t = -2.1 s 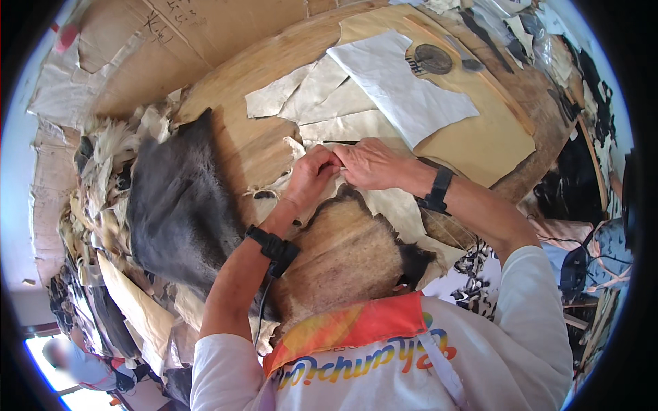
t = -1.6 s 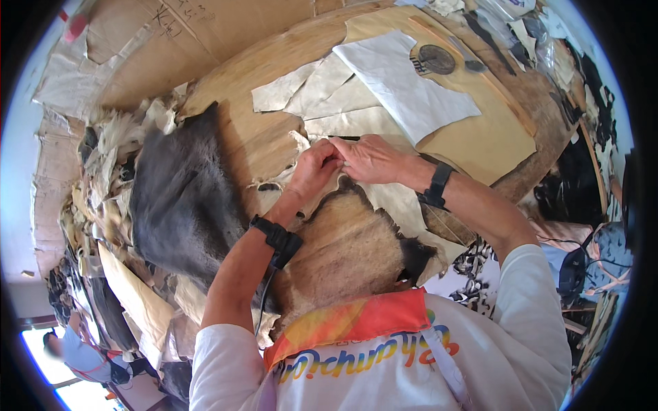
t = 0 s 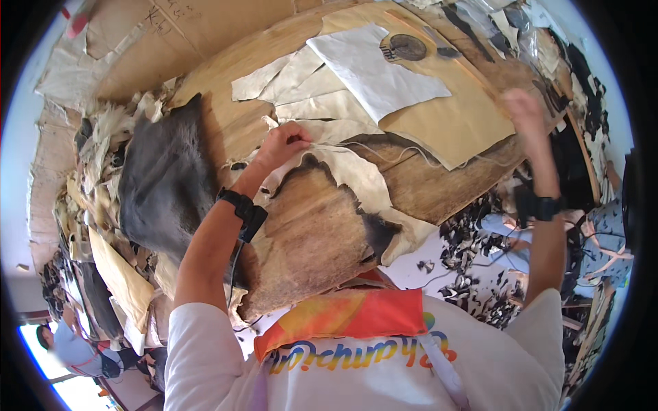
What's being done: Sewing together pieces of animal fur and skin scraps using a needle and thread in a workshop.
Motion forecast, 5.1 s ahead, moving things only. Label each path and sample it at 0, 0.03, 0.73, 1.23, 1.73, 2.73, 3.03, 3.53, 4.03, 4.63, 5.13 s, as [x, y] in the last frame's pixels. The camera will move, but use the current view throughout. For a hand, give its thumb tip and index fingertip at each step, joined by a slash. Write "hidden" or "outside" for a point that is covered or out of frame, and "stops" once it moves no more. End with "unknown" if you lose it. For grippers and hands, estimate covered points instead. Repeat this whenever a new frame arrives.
long cream hide strip with dark fur edge: [360, 177] [361, 177] [360, 178] [362, 178] [360, 177] [362, 189] [362, 189] [363, 184] [365, 184] [375, 205] [361, 182]
needle with white thread: [411, 153] [413, 153] [350, 145] [408, 108] [420, 153] [339, 142] [333, 148] [345, 117] [342, 120] [331, 168] [323, 210]
right hand: [534, 109]/[530, 105] [500, 109]/[497, 106] [362, 147]/[366, 149] [464, 98]/[464, 99] [395, 125]/[395, 121] [336, 148]/[339, 143] [335, 150]/[338, 146] [347, 99]/[356, 103] [352, 127]/[357, 127] [335, 177]/[340, 174] [335, 246]/[339, 246]

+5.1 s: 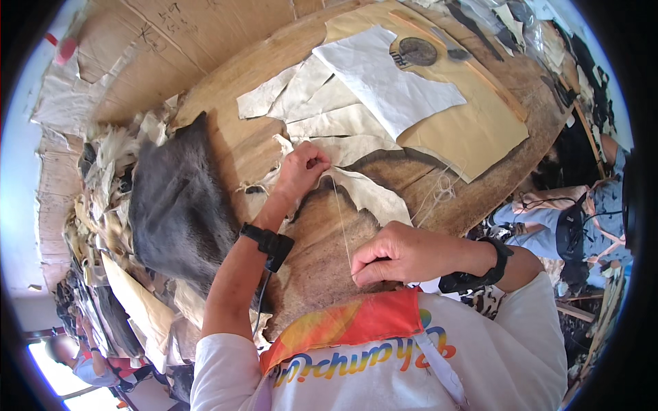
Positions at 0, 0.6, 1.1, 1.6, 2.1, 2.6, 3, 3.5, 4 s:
long cream hide strip with dark fur edge: [374, 197] [373, 200] [356, 184] [366, 190] [342, 174] [372, 194] [366, 192] [374, 195] [346, 178]
needle with white thread: [347, 245] [317, 181] [356, 201] [352, 224] [321, 232] [336, 174] [401, 218] [318, 159] [342, 196]
left hand: [326, 166]/[324, 162] [327, 163]/[326, 161] [329, 162]/[324, 155] [321, 156]/[321, 155] [321, 157]/[318, 157] [321, 158]/[319, 156] [322, 158]/[320, 157] [321, 144]/[328, 149] [328, 165]/[320, 158]
right hand: [362, 280]/[365, 278] [325, 159]/[329, 163] [367, 209]/[371, 209] [373, 247]/[375, 249] [330, 223]/[337, 223] [340, 150]/[343, 157] [395, 207]/[404, 216] [329, 143]/[332, 150] [357, 206]/[363, 207]

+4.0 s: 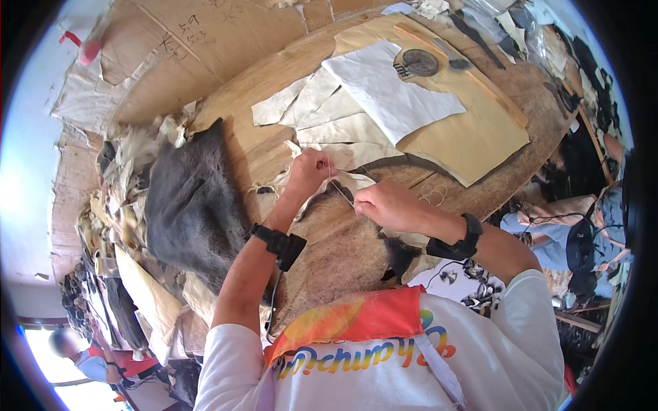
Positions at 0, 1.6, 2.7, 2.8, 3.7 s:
long cream hide strip with dark fur edge: [352, 183] [377, 199] [373, 199] [372, 198] [368, 206]
needle with white thread: [345, 197] [431, 174] hidden hidden [567, 125]
left hand: [335, 171]/[328, 164] [329, 166]/[326, 164] [334, 189]/[335, 169] [331, 188]/[334, 169] [337, 172]/[327, 152]
right hand: [359, 206]/[365, 208] [466, 176]/[463, 188] [333, 154]/[335, 162] [331, 156]/[334, 164] unknown

